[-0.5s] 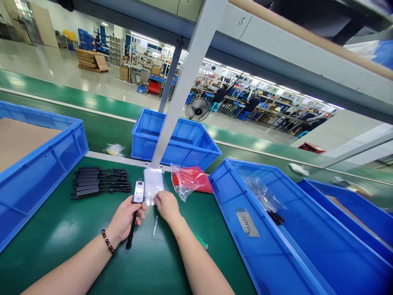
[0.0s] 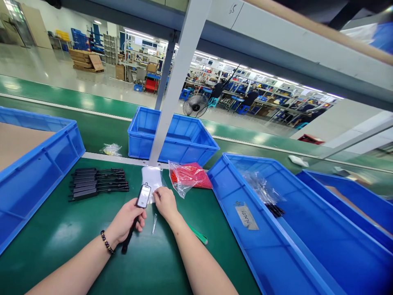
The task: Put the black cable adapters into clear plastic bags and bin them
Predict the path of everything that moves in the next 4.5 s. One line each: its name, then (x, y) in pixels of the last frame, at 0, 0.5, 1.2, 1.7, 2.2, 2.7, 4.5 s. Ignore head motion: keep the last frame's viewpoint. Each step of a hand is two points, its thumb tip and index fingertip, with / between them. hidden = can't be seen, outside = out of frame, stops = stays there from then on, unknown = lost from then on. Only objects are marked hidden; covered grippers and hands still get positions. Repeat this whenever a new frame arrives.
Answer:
black cable adapter with silver face: (142, 203) (145, 209) (143, 201) (152, 203) (147, 206) (148, 212) (220, 211)
clear plastic bag: (152, 190) (152, 191) (150, 192) (156, 198) (151, 213) (156, 221) (226, 217)
left hand: (148, 210)/(147, 208) (147, 216)/(149, 206) (145, 204)/(144, 206) (151, 217)/(149, 201) (150, 213)/(156, 208) (154, 221)/(156, 217) (152, 217)/(154, 221)
right hand: (155, 193)/(155, 195) (155, 192)/(154, 194) (154, 193)/(154, 202) (156, 201)/(159, 206) (152, 221)/(156, 229) (161, 195)/(161, 207) (236, 208)/(233, 207)

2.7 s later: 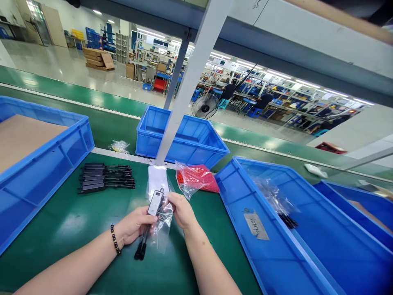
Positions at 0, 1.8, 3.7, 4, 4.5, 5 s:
black cable adapter with silver face: (154, 210) (228, 215) hidden (226, 215) stops
clear plastic bag: (161, 220) (232, 224) hidden (231, 224) stops
green utility knife: (203, 240) (203, 240) (203, 240) (203, 240) (203, 240) (178, 202)
left hand: (159, 220)/(161, 216) (158, 215)/(159, 219) (149, 206)/(147, 207) (149, 203)/(151, 204) (140, 192)/(153, 197) (148, 198)/(159, 204)
right hand: (168, 194)/(166, 206) (244, 214)/(241, 213) (149, 229)/(156, 237) (150, 224)/(154, 231) (161, 217)/(166, 220) (178, 205)/(174, 206)

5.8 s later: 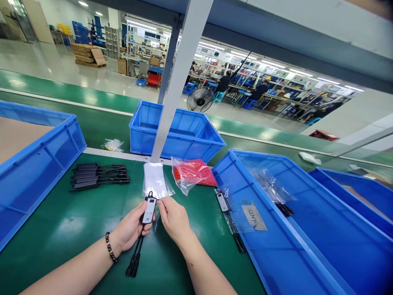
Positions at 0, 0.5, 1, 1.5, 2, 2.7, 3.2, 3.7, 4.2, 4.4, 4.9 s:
black cable adapter with silver face: (147, 218) (148, 219) (148, 219) (148, 218) (145, 215) (131, 192) (130, 192) (134, 194) (144, 205) (143, 202) (141, 195)
green utility knife: hidden hidden hidden hidden hidden (183, 230) (193, 234) (203, 237) stops
left hand: (148, 202)/(156, 208) (147, 202)/(155, 208) (148, 203)/(155, 210) (148, 203)/(154, 210) (145, 199)/(153, 205) (135, 197)/(136, 189) (136, 197)/(136, 191) (139, 199)/(140, 193) (145, 213)/(149, 202) (145, 207)/(144, 193) (145, 200)/(143, 200)
right hand: (161, 202)/(160, 208) (161, 202)/(160, 210) (160, 203)/(163, 215) (161, 202)/(161, 211) (161, 213)/(166, 228) (172, 198)/(174, 201) (156, 193)/(157, 196) (157, 192)/(156, 192) (159, 187)/(156, 188) (154, 192)/(152, 193) (154, 188)/(153, 197)

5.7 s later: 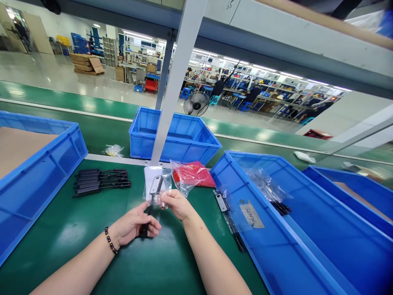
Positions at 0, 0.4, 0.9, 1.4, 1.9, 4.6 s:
black cable adapter with silver face: (154, 193) (160, 199) (143, 209) (200, 207) (219, 207) hidden
clear plastic bag: (158, 192) (160, 205) (150, 214) (208, 217) (226, 216) hidden
left hand: (153, 216)/(156, 202) (152, 215)/(160, 206) (154, 215)/(154, 213) (153, 211)/(157, 214) (156, 217)/(157, 222) (139, 205)/(150, 215)
right hand: (161, 197)/(161, 204) (158, 214)/(164, 223) (149, 206)/(155, 215) (202, 204)/(207, 214) (226, 202)/(230, 205) (185, 208)/(189, 210)

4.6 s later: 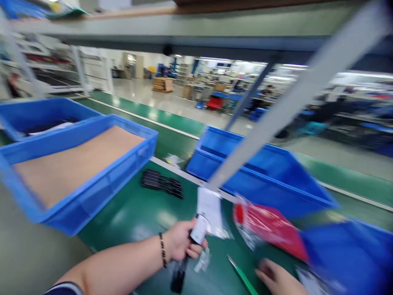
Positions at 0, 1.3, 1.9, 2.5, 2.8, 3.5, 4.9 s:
black cable adapter with silver face: (196, 237) (204, 238) (205, 239) (195, 224) (189, 210) (193, 203) (203, 216)
green utility knife: (244, 278) hidden hidden hidden outside outside outside
left hand: (196, 219)/(207, 237) (206, 221)/(212, 235) (208, 222)/(213, 234) (198, 208)/(201, 219) (193, 206)/(193, 205) (197, 209)/(198, 207) (208, 224)/(205, 225)
right hand: (251, 257)/(258, 263) (222, 229)/(218, 235) (221, 227)/(219, 241) (216, 237)/(218, 252) (215, 241)/(221, 252) (213, 223)/(212, 227) (212, 215)/(214, 221)

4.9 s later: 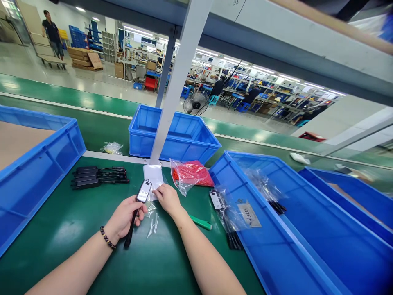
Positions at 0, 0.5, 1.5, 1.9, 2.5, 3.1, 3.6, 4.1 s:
black cable adapter with silver face: (142, 198) (145, 200) (145, 198) (144, 198) (146, 195) (157, 192) hidden hidden
clear plastic bag: (154, 184) (154, 186) (154, 188) (152, 189) (153, 190) (159, 194) (159, 197) (156, 212)
left hand: (146, 203)/(145, 205) (149, 206)/(148, 209) (147, 203)/(141, 188) (146, 203)/(137, 188) (146, 200)/(148, 203) (153, 212)/(156, 200) unknown
right hand: (154, 191)/(157, 195) (158, 190)/(157, 192) (157, 194)/(153, 192) (149, 202)/(148, 201) (151, 195)/(153, 201) (160, 197)/(162, 203) (156, 197)/(159, 201) (156, 190)/(159, 199)

